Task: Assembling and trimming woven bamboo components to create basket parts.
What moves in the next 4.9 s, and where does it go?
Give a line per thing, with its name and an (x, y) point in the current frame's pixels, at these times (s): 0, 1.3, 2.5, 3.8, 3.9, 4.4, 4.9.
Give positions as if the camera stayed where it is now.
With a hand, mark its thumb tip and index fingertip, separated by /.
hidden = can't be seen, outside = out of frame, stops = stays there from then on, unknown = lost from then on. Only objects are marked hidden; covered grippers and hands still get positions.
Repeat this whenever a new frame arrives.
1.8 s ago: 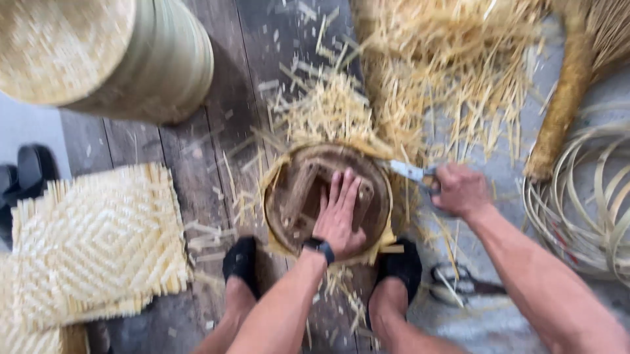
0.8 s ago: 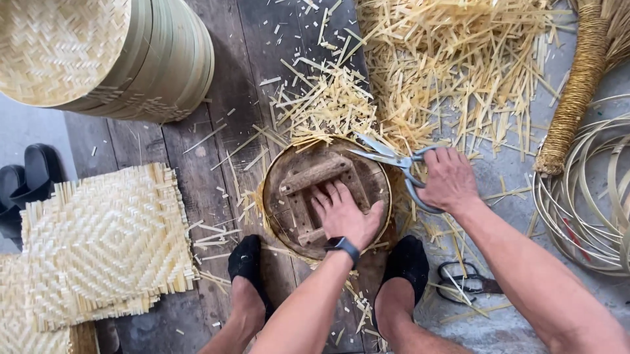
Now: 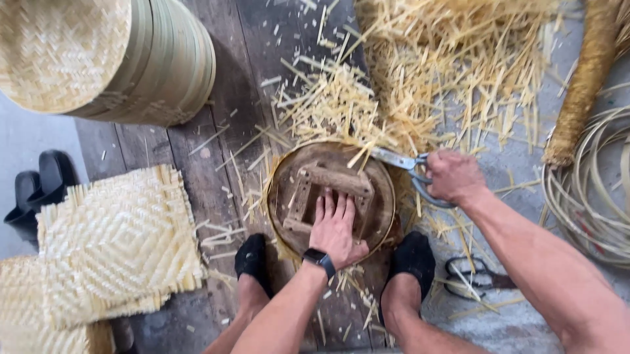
gray-handled scissors: (411, 164) (397, 162) (397, 158) (420, 150) (397, 155) (403, 153) (462, 132)
left hand: (363, 244)/(344, 195) (372, 215)/(327, 173) (350, 248)/(361, 190) (362, 242)/(351, 190) (360, 243)/(353, 190) (337, 250)/(356, 202) (349, 187)/(344, 185)
right hand: (426, 173)/(435, 172) (417, 173)/(427, 158) (415, 164)/(433, 153) (432, 160)/(443, 154) (413, 162)/(433, 153) (417, 163)/(435, 148) (454, 162)/(487, 147)

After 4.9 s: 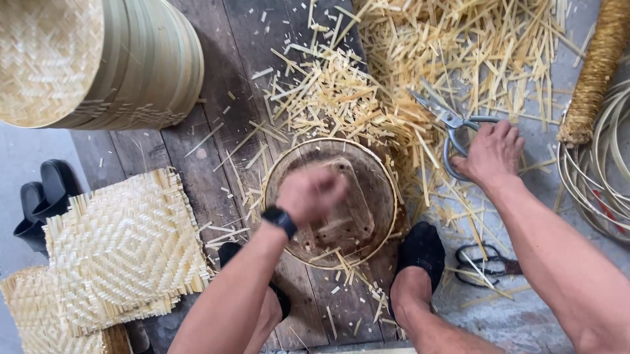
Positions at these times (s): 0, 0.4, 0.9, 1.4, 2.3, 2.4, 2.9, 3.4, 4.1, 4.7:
gray-handled scissors: (456, 123) (451, 141) stops
round wooden mold: (330, 203) (332, 210) (327, 210) (334, 209) (329, 204) (329, 206) (409, 219) (406, 223) (377, 207) (332, 202)
round woven bamboo tray: (330, 203) (332, 210) (327, 210) (334, 209) (329, 204) (329, 206) (364, 194) (369, 194) (299, 189) (326, 157)
left hand: (341, 187)/(336, 185) (354, 150)/(346, 147) (271, 181)/(270, 181) (274, 225)/(272, 223) (291, 241)/(292, 241) (284, 238)/(287, 239) (290, 241)/(277, 203) (391, 282)/(349, 214) (212, 164)/(225, 169) (347, 247)/(357, 215)
right hand: (451, 154)/(483, 136) (387, 196)/(394, 196) (385, 222)/(391, 221) (389, 229)/(395, 215) (387, 219)/(400, 200) (359, 218)/(369, 191) (435, 194)/(411, 179) (465, 236)/(422, 208) (427, 207)/(391, 198) (428, 225)/(411, 228)

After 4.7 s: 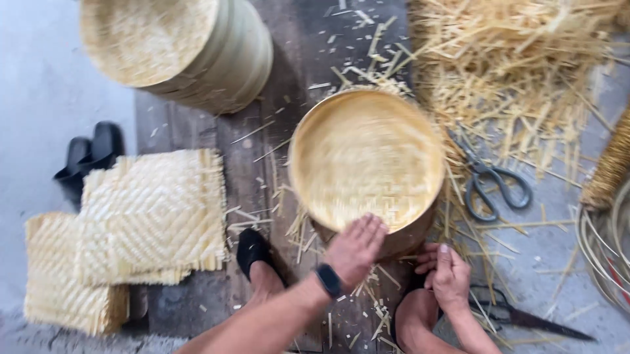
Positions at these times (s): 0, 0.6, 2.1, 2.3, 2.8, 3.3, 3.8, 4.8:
round woven bamboo tray: (366, 161) (98, 12) (132, 56) stops
square woven bamboo mat: (155, 213) (155, 213) (144, 217) (146, 217) (146, 226) (142, 227) (367, 207) (399, 230)
left hand: (366, 249)/(381, 221) (147, 72)/(158, 47) (219, 210)/(194, 209) (217, 210)/(194, 207) (217, 201)/(196, 197) (147, 211)/(150, 191) (364, 265)/(356, 235) (383, 276)/(382, 276)
right hand: (444, 246)/(426, 248) (441, 241)/(428, 244) (443, 243)/(431, 249) (444, 244)/(432, 249) (446, 246)/(435, 255) (455, 236)/(446, 236) (431, 224)/(434, 216) (362, 239)/(361, 206)

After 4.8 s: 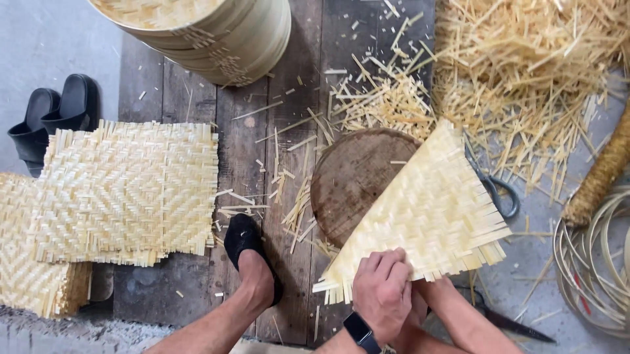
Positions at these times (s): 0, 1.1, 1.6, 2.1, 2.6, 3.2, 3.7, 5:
square woven bamboo mat: (423, 221) (372, 180) (390, 192) stops
bamboo hoop: hidden outside (581, 146) (458, 137) outside (472, 167) (432, 160) (390, 169)
left hand: (404, 266)/(403, 266) (321, 178)/(300, 167) (360, 133)/(394, 136) (311, 144)/(338, 147) (427, 175)/(423, 255) (308, 138)/(330, 163) (289, 145)/(302, 170) (319, 178)/(315, 170)
right hand: (371, 230)/(375, 196) outside outside (453, 285)/(455, 265) (428, 258)/(444, 261) outside (617, 186)/(604, 151) (457, 179)/(463, 167)

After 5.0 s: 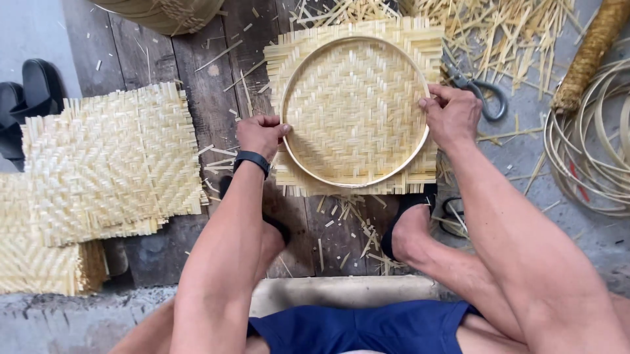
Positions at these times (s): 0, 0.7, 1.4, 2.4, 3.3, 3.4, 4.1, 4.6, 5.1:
gray-handled scissors: (460, 83) (460, 83) (460, 83) (460, 83) (460, 83) (460, 83) (460, 83) (441, 105) (442, 146)
square woven bamboo mat: (354, 108) (354, 108) (379, 76) (370, 96) (349, 75) (346, 99) (350, 125) (345, 128) (339, 122)
bamboo hoop: (355, 111) (356, 115) (369, 104) (360, 119) (344, 84) (341, 107) (344, 132) (343, 139) (334, 134)
left hand: (285, 134)/(279, 127) (288, 134)/(281, 134) (362, 31)/(362, 27) (353, 37)/(343, 51) (266, 64)/(262, 79) (267, 79)/(267, 95) (252, 103)/(276, 107) (388, 113)/(318, 98) (374, 137)/(339, 97)
right hand: (423, 108)/(428, 94) (419, 107)/(427, 99) (338, 181)/(338, 145) (405, 49)/(395, 53) (459, 59)/(460, 58) (425, 81)/(421, 84) (433, 102)/(407, 103) (452, 144)/(468, 126) (431, 157)/(450, 149)

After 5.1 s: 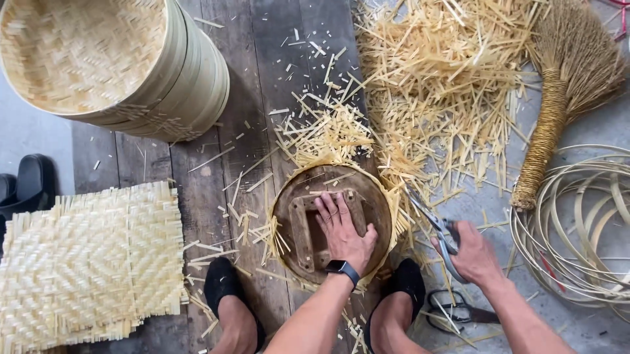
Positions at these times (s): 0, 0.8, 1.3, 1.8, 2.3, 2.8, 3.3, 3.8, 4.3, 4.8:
gray-handled scissors: (441, 231) (406, 200) (412, 196) (409, 195) (409, 197) (404, 199) (405, 200) (405, 193) (404, 193) (397, 190)
left hand: (371, 226)/(335, 192) (357, 256)/(354, 210) (337, 266)/(361, 226) (358, 260)/(340, 216) (352, 264)/(340, 217) (343, 279)/(346, 228) (328, 274)/(345, 236) (366, 249)/(332, 202) (358, 257)/(356, 207) (343, 271)/(361, 230)
right hand: (431, 242)/(451, 233) (419, 207)/(426, 202) (424, 201)/(430, 196) (422, 208)/(428, 200) (418, 205)/(429, 204) (418, 208)/(425, 205) (411, 209)/(421, 204) (408, 203)/(423, 194) (406, 205)/(418, 197) (400, 200)/(415, 191)

